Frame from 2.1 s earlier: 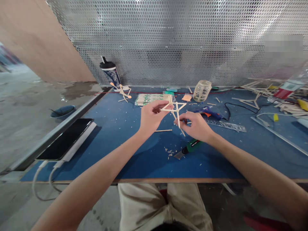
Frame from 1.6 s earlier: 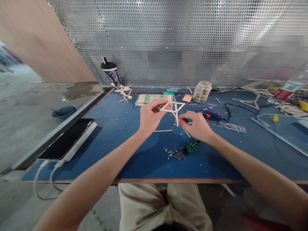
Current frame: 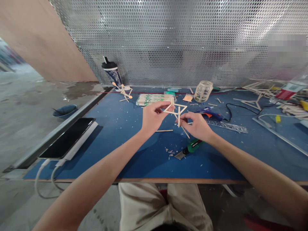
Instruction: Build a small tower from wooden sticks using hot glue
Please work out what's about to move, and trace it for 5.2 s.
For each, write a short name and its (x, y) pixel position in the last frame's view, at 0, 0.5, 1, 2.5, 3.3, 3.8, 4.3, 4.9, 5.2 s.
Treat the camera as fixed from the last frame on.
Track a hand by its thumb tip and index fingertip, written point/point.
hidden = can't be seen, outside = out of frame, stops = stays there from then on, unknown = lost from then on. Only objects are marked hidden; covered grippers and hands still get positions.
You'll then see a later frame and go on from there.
long wooden stick: (163, 131) (163, 131) (163, 131) (165, 131) (169, 131) (171, 129) stops
left hand: (173, 108)/(172, 105) (175, 109)/(175, 107) (177, 109)/(172, 103) (168, 132)/(167, 133) (175, 124)/(177, 123) (177, 122)/(177, 121) stops
right hand: (180, 122)/(177, 124) (181, 122)/(179, 125) (186, 115)/(180, 105) (177, 101)/(175, 103) (179, 100)/(177, 102) stops

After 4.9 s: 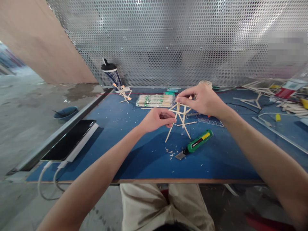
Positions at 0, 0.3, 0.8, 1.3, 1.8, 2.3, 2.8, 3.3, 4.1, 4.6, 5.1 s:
left hand: (176, 121)/(177, 119) (176, 121)/(177, 119) (177, 120)/(177, 119) (181, 118)/(180, 117) (180, 118)/(180, 117) (180, 117)/(180, 117) (180, 117)/(179, 117) (180, 117)/(180, 117) (174, 113)/(177, 113) (175, 113)/(177, 111) (174, 114)/(179, 111)

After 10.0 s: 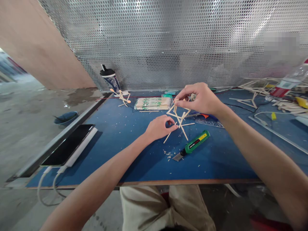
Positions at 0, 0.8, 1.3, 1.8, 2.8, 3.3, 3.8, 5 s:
glued wooden stick frame: (179, 117) (183, 116) (184, 116) (182, 119) (163, 104) (160, 102) (160, 102) (167, 105)
long wooden stick: (169, 133) (167, 129) (170, 128) (166, 128) stops
blue hot glue gun: (205, 116) (205, 116) (205, 116) (205, 116) (204, 112) (214, 93) (196, 120) (190, 123)
left hand: (176, 126)/(174, 125) (172, 112)/(177, 117) (174, 127)/(173, 127) (176, 117)/(177, 119) (164, 107)/(162, 113) (161, 104)/(160, 108) (161, 105)/(160, 109) (167, 108)/(162, 115)
right hand: (177, 104)/(175, 103) (175, 106)/(172, 105) (177, 104)/(174, 104) (177, 109)/(174, 108) (203, 117)/(206, 110) (209, 101)/(212, 99) (194, 123)/(190, 119) (191, 122)/(191, 124)

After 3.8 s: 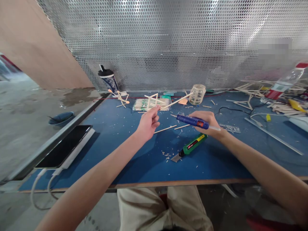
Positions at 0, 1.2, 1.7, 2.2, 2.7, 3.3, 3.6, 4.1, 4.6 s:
glued wooden stick frame: (159, 103) (166, 106) (166, 106) (166, 106) (159, 103) (160, 103) (165, 105) (175, 112) (177, 114)
blue hot glue gun: (194, 122) (188, 124) (188, 124) (188, 124) (194, 116) (210, 110) (206, 118) stops
left hand: (160, 107)/(158, 111) (166, 110)/(161, 116) (166, 110)/(162, 115) (165, 109)/(163, 114) (161, 106)/(158, 114) (158, 103)/(157, 109) (163, 106)/(163, 108) (173, 109)/(172, 109) (173, 107)/(176, 106)
right hand: (192, 124)/(188, 120) (189, 123)/(189, 125) (189, 123)/(189, 125) (189, 123)/(190, 125) (194, 119)/(195, 117) (205, 113)/(212, 118) (211, 107)/(217, 110) (175, 97)/(171, 99) (177, 101)/(176, 102)

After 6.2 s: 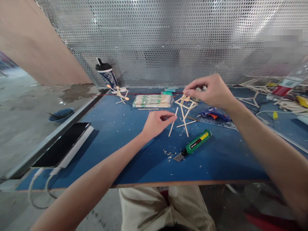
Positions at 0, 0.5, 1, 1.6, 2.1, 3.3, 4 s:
right hand: (186, 92)/(185, 94) (186, 94)/(184, 95) (185, 95)/(184, 96) (185, 96)/(183, 96) (184, 96)/(182, 96) (185, 100)/(183, 100) (185, 99)/(183, 100)

